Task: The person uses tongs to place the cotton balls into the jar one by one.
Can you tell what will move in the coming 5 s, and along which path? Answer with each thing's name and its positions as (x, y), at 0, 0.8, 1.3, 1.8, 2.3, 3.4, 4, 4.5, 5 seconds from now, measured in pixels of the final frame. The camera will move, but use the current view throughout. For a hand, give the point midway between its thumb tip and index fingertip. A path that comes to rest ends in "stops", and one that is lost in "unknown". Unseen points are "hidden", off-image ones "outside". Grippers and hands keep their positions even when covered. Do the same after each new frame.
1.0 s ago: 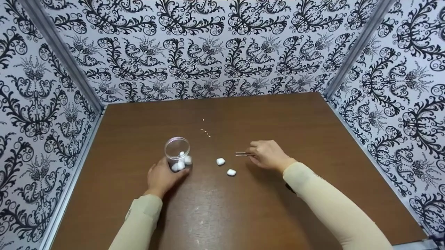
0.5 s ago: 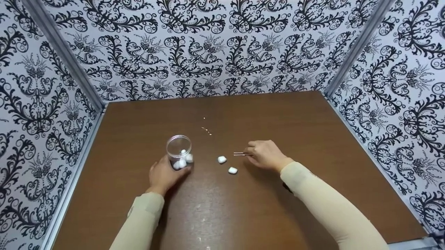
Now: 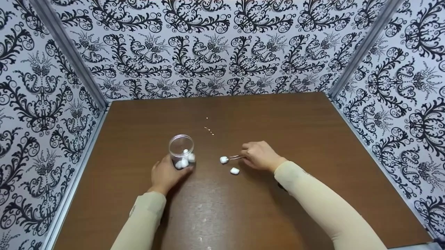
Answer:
small metal tongs: (236, 158) (235, 158) (237, 154) (233, 142) (204, 137) (226, 144) (245, 157) (247, 166) (245, 169)
white cotton ball: (224, 160) (224, 160) (226, 155) (221, 143) (192, 138) hidden hidden hidden hidden
right hand: (244, 160) (244, 161) (246, 156) (242, 143) (213, 137) (233, 145) (253, 159) (256, 170) (254, 172)

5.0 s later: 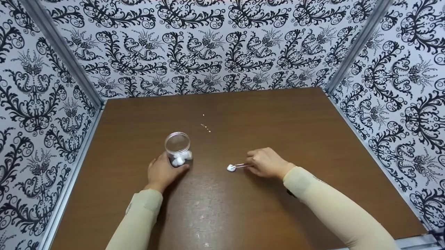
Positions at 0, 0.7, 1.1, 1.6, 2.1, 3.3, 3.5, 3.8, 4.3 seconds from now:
small metal tongs: (242, 165) (242, 165) (241, 161) (234, 145) (204, 133) (218, 136) (226, 141) (233, 148) (232, 153)
white cotton ball: (231, 168) (231, 168) (231, 164) (222, 149) (193, 137) hidden hidden hidden hidden
right hand: (251, 168) (250, 168) (250, 163) (241, 147) (213, 135) (226, 139) (234, 143) (239, 151) (237, 156)

